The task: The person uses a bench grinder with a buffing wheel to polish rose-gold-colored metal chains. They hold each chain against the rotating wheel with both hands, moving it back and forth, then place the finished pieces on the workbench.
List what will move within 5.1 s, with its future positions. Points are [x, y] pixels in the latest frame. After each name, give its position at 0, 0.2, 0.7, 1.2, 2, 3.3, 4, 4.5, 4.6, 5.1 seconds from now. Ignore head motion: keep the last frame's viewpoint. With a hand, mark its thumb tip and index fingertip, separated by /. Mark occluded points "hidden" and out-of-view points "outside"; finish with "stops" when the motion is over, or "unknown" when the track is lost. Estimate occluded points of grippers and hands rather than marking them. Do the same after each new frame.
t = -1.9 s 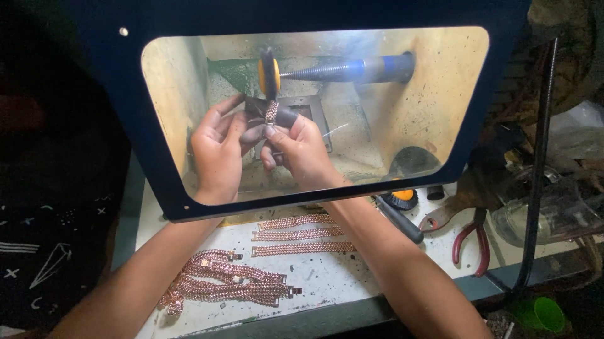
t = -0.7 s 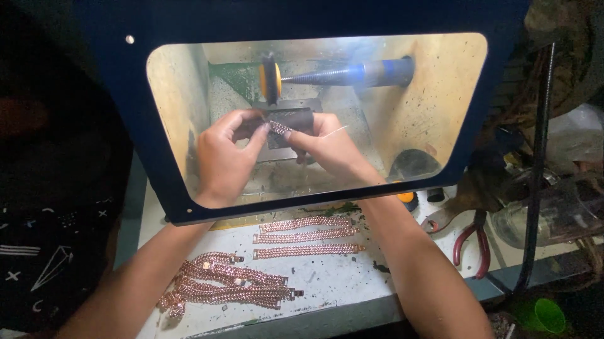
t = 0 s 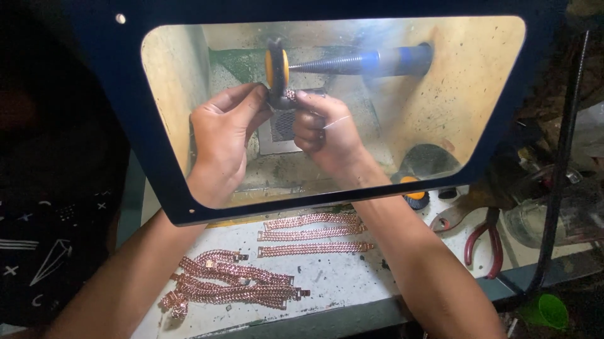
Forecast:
rose-gold chain bracelet: [288, 96] [287, 95] [286, 96] [281, 121] [280, 105] stops
left hand: [271, 86]/[265, 81] [270, 85]/[263, 82] [263, 84]/[259, 80] [265, 101]/[258, 88] [266, 97]/[277, 93] [265, 96]/[275, 94] stops
right hand: [296, 91]/[307, 104] [295, 91]/[306, 106] [289, 91]/[307, 113] [272, 123]/[261, 122] [272, 106]/[266, 107] [268, 111]/[265, 117] [266, 115]/[262, 115] [270, 112]/[264, 113] [268, 116]/[264, 114] [271, 112]/[265, 111]

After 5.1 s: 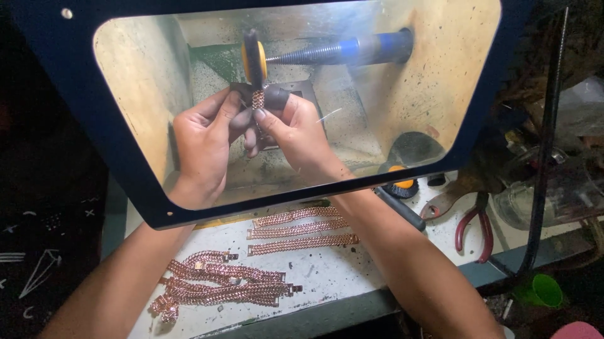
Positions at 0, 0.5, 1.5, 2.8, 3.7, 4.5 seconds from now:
left hand: [239, 91]/[250, 86] [241, 89]/[252, 85] [241, 93]/[252, 90] [242, 90]/[248, 82] [239, 99]/[242, 85] [258, 123]/[262, 109]
right hand: [250, 108]/[244, 107] [250, 106]/[244, 108] [248, 108]/[243, 113] [246, 97]/[242, 107] [244, 105]/[242, 115] [253, 122]/[251, 131]

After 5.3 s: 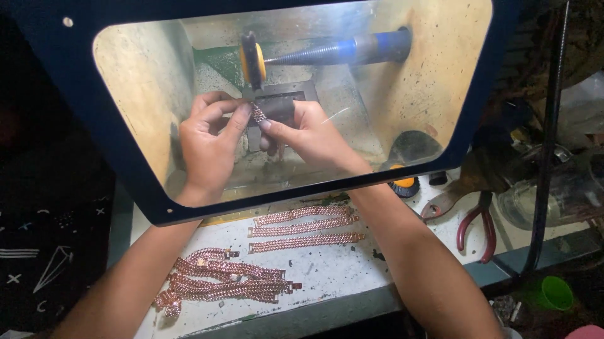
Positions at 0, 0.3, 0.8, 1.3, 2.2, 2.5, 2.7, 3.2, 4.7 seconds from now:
rose-gold chain bracelet: [259, 115] [262, 98] [260, 100] [258, 99] [259, 96] stops
left hand: [247, 105]/[248, 103] [252, 99]/[254, 90] [249, 94]/[250, 83] [243, 95]/[248, 84] [241, 95]/[246, 86] [240, 94]/[246, 87] [240, 94]/[246, 87] [237, 94]/[244, 87] [232, 98]/[241, 86]
right hand: [258, 132]/[252, 125] [254, 102]/[252, 99] [248, 105]/[244, 106] [241, 106]/[236, 105] [247, 103]/[241, 108] [245, 102]/[239, 109] [243, 99]/[236, 109] [242, 100]/[236, 110] [246, 102]/[238, 105]

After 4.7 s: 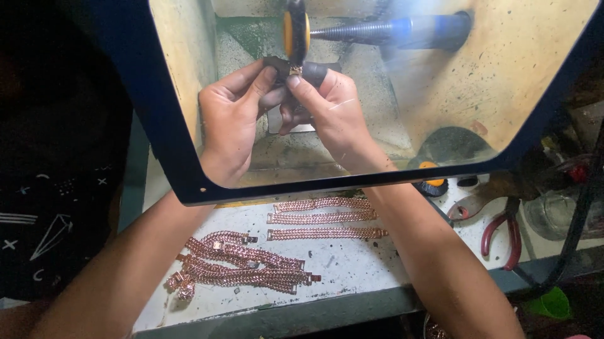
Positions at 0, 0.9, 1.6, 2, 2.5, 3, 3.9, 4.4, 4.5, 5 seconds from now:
rose-gold chain bracelet: [295, 72] [294, 72] [299, 119] [324, 196] [289, 279] [251, 271] stops
left hand: [273, 70]/[281, 59] [278, 73]/[288, 58] [293, 88]/[299, 86] [276, 169]/[272, 148] [238, 281]/[253, 262] [169, 280]/[190, 262] [277, 237]/[285, 231] [280, 234]/[281, 226] [278, 227]/[279, 220] [300, 201]/[310, 191]
right hand: [288, 77]/[274, 80] [287, 80]/[278, 91] [298, 140]/[296, 151] [371, 225]/[368, 221] [367, 292]/[355, 295] [413, 255]/[406, 247] [423, 258]/[428, 278] [436, 246]/[437, 275] [438, 248]/[439, 271] [442, 247]/[443, 272]

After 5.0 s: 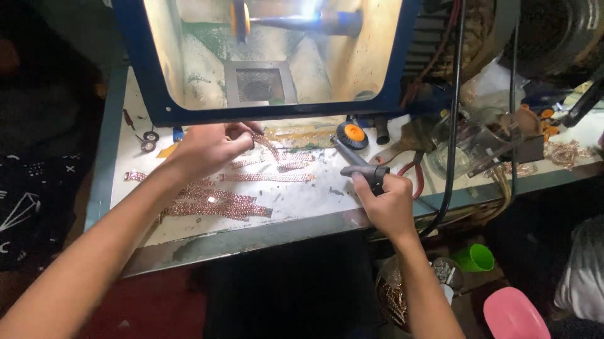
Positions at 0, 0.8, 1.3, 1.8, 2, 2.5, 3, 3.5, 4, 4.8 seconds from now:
rose-gold chain bracelet: [273, 153] [273, 147] [267, 134] [262, 122] [259, 124] [264, 137] [263, 135] [265, 135] [270, 136] [272, 135]
green polishing compound lump: [276, 102] [276, 102] [276, 102] [276, 102] [276, 102] [276, 102] [252, 86] [248, 54] [241, 56] [246, 56]
left hand: [249, 145]/[258, 142] [240, 105]/[251, 110] [231, 109]/[240, 101] [237, 114]/[246, 101] [238, 110]/[245, 102] [237, 102]/[245, 97] [238, 102]/[245, 100] stops
right hand: [356, 174]/[360, 195] [354, 176]/[346, 177] [326, 170]/[337, 176] [336, 164]/[347, 164] [336, 162]/[343, 173] [285, 109]/[297, 107] [247, 85]/[261, 63] [241, 51]/[263, 33] [241, 51]/[252, 39] [247, 52]/[264, 35]

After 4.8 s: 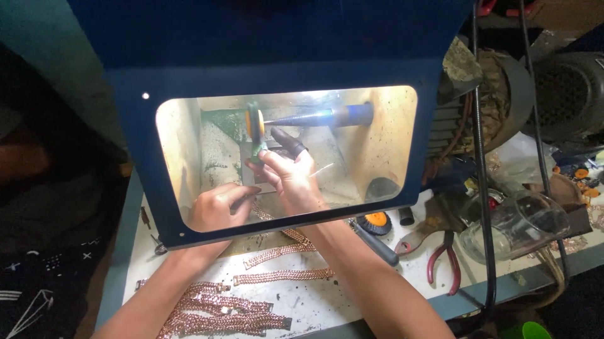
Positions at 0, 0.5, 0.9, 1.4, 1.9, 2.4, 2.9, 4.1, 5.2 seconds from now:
rose-gold chain bracelet: [285, 230] [284, 229] [283, 229] [281, 229] [272, 206] [271, 204] [271, 191] [257, 151] [255, 151]
green polishing compound lump: [258, 152] [262, 164] [267, 187] [271, 182] [276, 176] [281, 170] hidden hidden hidden
left hand: [252, 196]/[258, 192] [248, 193]/[252, 189] [249, 194]/[253, 186] [247, 186]/[253, 177] [249, 170]/[251, 163] [252, 170]/[256, 162] [253, 156]/[252, 148] [250, 144]/[249, 137] [248, 140]/[246, 134]
right hand: [258, 152]/[274, 129] [256, 167]/[273, 141] [269, 200]/[276, 192] [284, 180]/[291, 172] [292, 173]/[300, 166] [283, 153]/[295, 150] [249, 169]/[248, 170] [251, 152]/[249, 155] [253, 153]/[249, 155]

